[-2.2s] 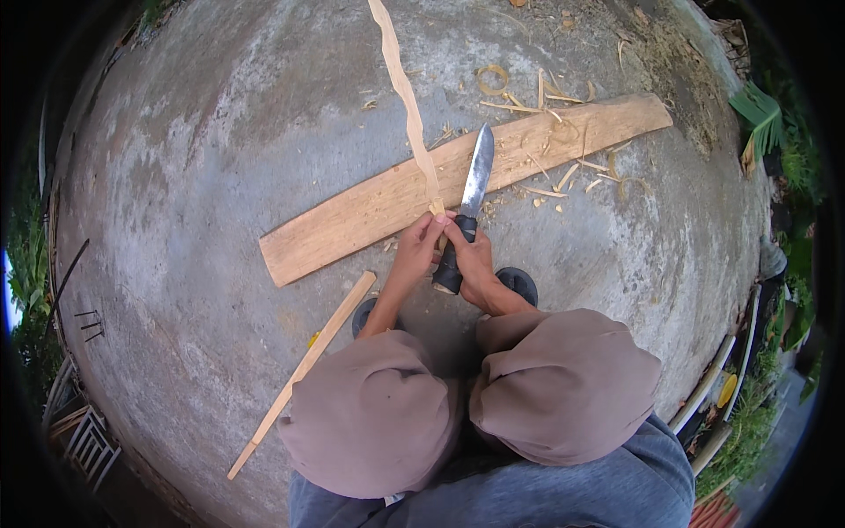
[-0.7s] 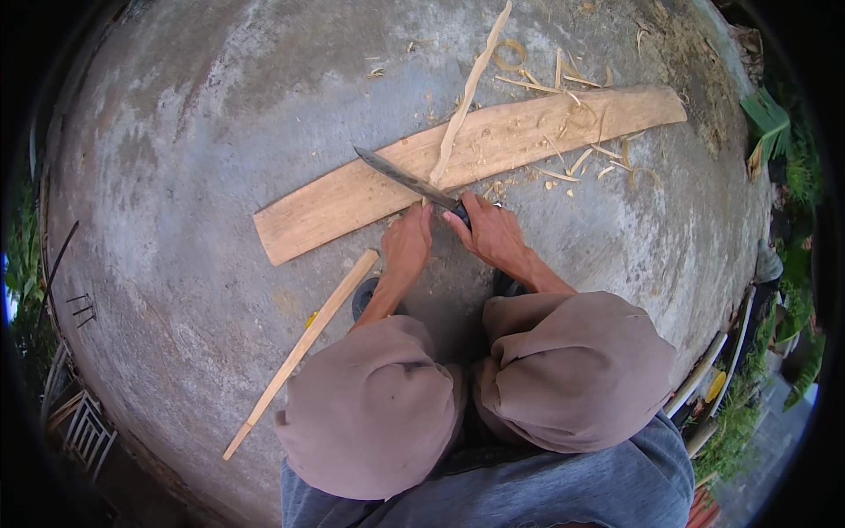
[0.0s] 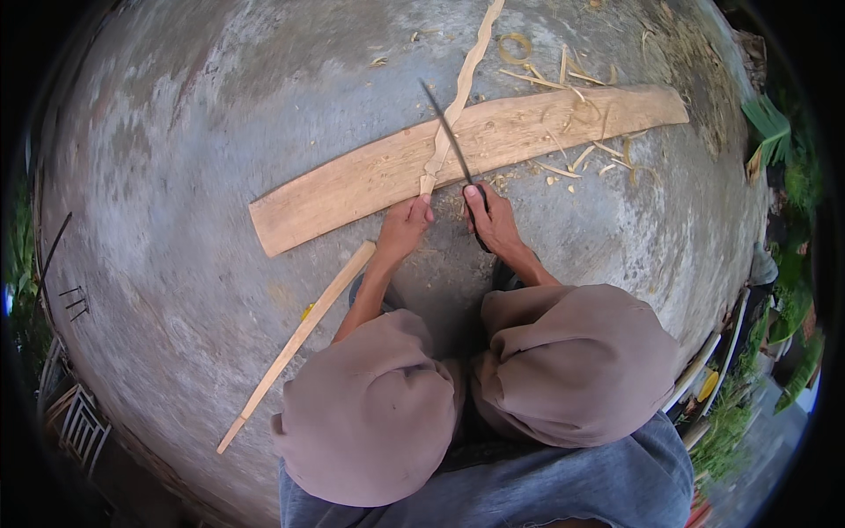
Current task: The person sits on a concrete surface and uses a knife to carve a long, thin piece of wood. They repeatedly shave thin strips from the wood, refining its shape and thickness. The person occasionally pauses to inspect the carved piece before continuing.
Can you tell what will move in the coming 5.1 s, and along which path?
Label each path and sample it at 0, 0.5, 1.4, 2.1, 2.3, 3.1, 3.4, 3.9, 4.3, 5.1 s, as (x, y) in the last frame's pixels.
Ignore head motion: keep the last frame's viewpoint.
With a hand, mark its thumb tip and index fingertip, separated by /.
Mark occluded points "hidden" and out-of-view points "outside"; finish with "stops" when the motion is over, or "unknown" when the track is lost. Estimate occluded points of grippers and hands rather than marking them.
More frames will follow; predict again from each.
wavy carved wooden stick: (462, 92) (461, 95) (465, 100) (462, 111) stops
large knife with black handle: (457, 152) (425, 187) (425, 181) (439, 185) (450, 171) (441, 176) (447, 178) (450, 176) (445, 177) (452, 175)
left hand: (427, 196)/(426, 218) (421, 193)/(421, 222) (420, 192)/(416, 217) (399, 199)/(404, 219) stops
right hand: (460, 195)/(467, 197) (448, 218)/(467, 206) (448, 211)/(465, 195) (446, 217)/(460, 216) (450, 203)/(461, 209) (447, 212)/(461, 217) (451, 211)/(460, 219) stops

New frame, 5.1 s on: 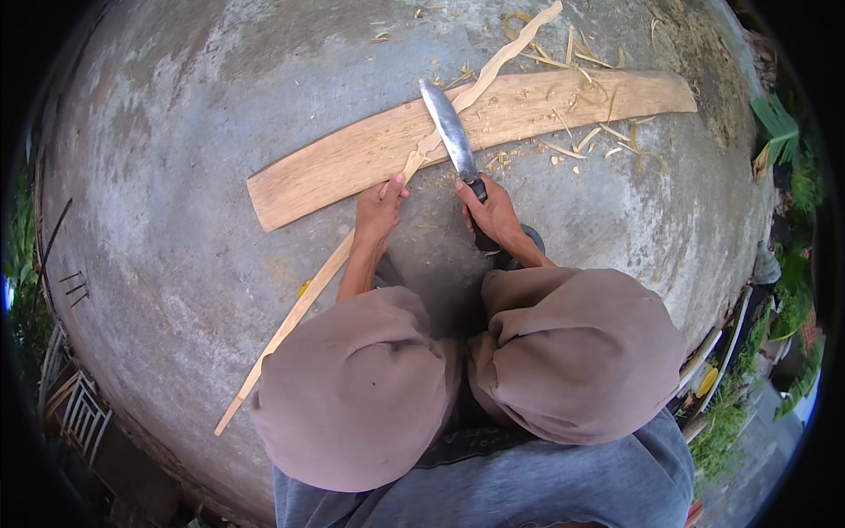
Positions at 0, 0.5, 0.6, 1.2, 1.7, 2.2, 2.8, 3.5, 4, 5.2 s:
large knife with black handle: (458, 152) (463, 153) (447, 158) (467, 150) (467, 154) (445, 162) (418, 147) (416, 150) (413, 150) (411, 156)
right hand: (454, 193)/(464, 202) (456, 192)/(466, 200) (455, 193)/(467, 200) (459, 191)/(470, 200) (457, 196)/(466, 205) (456, 206)/(472, 196) (442, 194)/(458, 174) (436, 188)/(451, 179) stops

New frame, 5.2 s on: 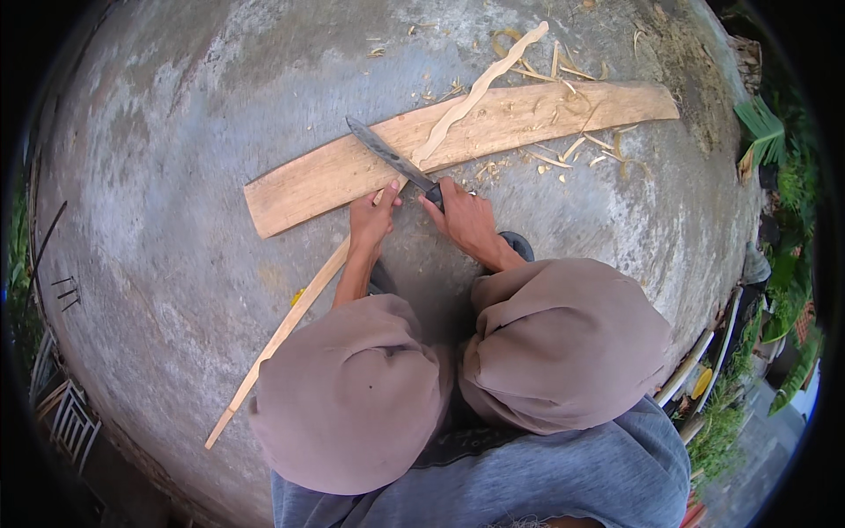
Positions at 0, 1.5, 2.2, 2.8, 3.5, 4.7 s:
large knife with black handle: (403, 166) (399, 161) (394, 172) (405, 166) (412, 162) (433, 152)
right hand: (424, 201)/(446, 192) (424, 199)/(445, 188) (420, 206)/(444, 195) (429, 204)/(451, 195) (432, 197)/(457, 189) (436, 185)/(450, 198)

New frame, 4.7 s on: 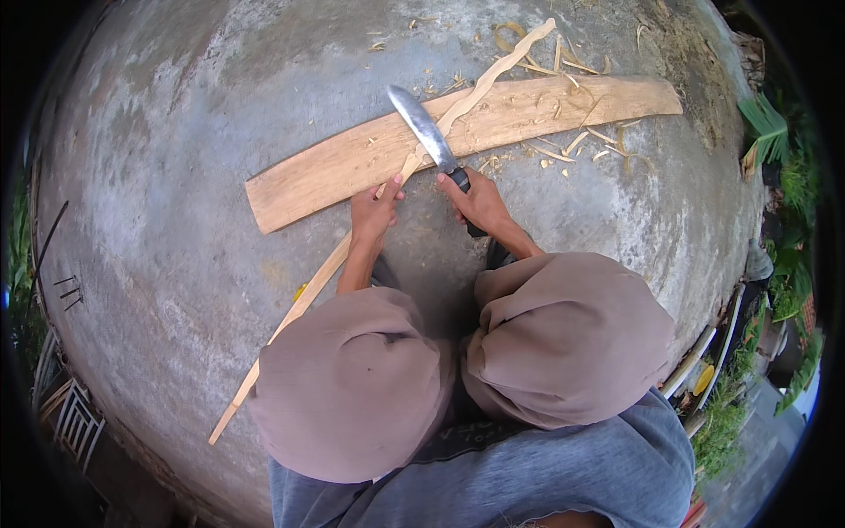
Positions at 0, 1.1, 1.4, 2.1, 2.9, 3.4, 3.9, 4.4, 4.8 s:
large knife with black handle: (437, 147) (435, 151) (429, 150) (430, 153) (444, 153) (435, 159) (433, 150) (405, 167) (415, 163)
right hand: (439, 180)/(454, 192) (443, 185)/(462, 194) (440, 186)/(457, 195) (443, 190)/(461, 195) (441, 196)/(458, 201) (440, 199)/(453, 209) (451, 195)/(469, 180) (435, 203)/(453, 184) (439, 199)/(459, 186)

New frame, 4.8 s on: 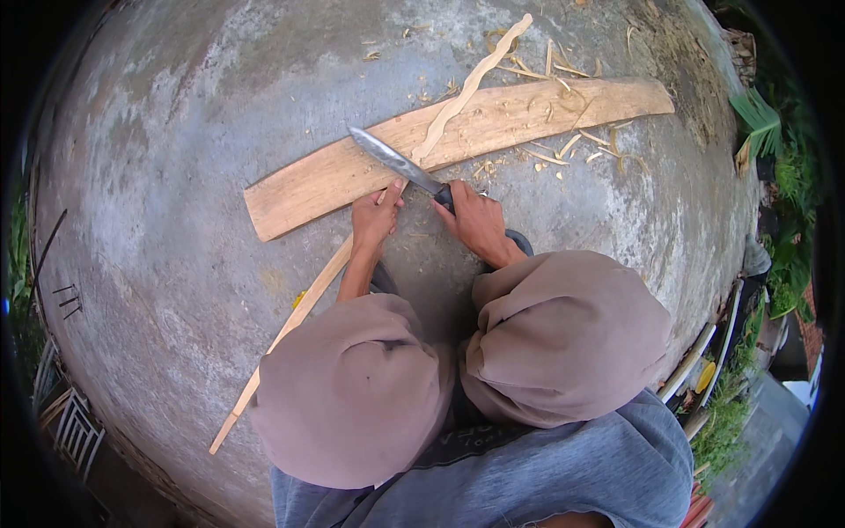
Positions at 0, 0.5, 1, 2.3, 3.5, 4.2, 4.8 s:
wavy carved wooden stick: (458, 103) (461, 104) (460, 109) (326, 79) (319, 143) stops
large knife with black handle: (409, 170) (405, 178) (541, 152) (485, 77) (416, 122) (418, 116) (428, 120)
left hand: (400, 179)/(399, 204) (401, 180)/(400, 204) (427, 205)/(429, 211) (301, 51)/(301, 31) (299, 125)/(303, 114) (307, 120)/(315, 109) (304, 118)/(313, 108)
right hand: (434, 205)/(454, 192) (439, 210)/(457, 196) (517, 167)/(517, 176) (472, 134)/(491, 122) (429, 173)/(436, 159) (436, 173)/(441, 160) (439, 170)/(445, 160)

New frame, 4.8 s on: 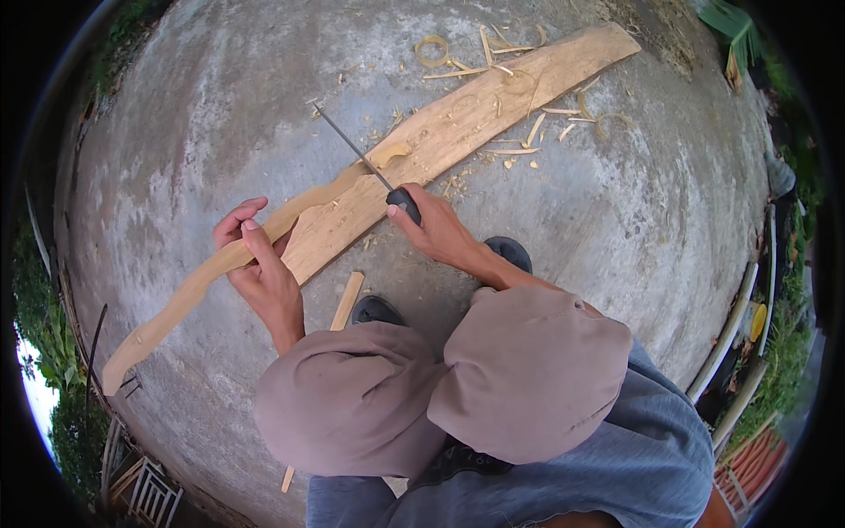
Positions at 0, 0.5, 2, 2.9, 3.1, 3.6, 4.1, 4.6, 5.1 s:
wavy carved wooden stick: (267, 232) (269, 233) (327, 254) (304, 249) (302, 250) (298, 268) (297, 267) (297, 274) (296, 276)
large knife with black handle: (370, 165) (375, 161) (426, 161) (423, 168) (419, 167) (399, 204) (397, 204) (390, 212) (396, 204)
left hand: (244, 223)/(252, 208) (251, 221)/(256, 206) (285, 286)/(287, 289) (263, 271)/(261, 278) (266, 273)/(260, 278) (275, 278)/(261, 283) (279, 276)/(265, 283) stops
right hand: (393, 209)/(402, 195) (393, 210)/(404, 196) (448, 199)/(455, 189) (447, 201)/(460, 194) (448, 206)/(462, 201) (434, 236)/(446, 214) stops

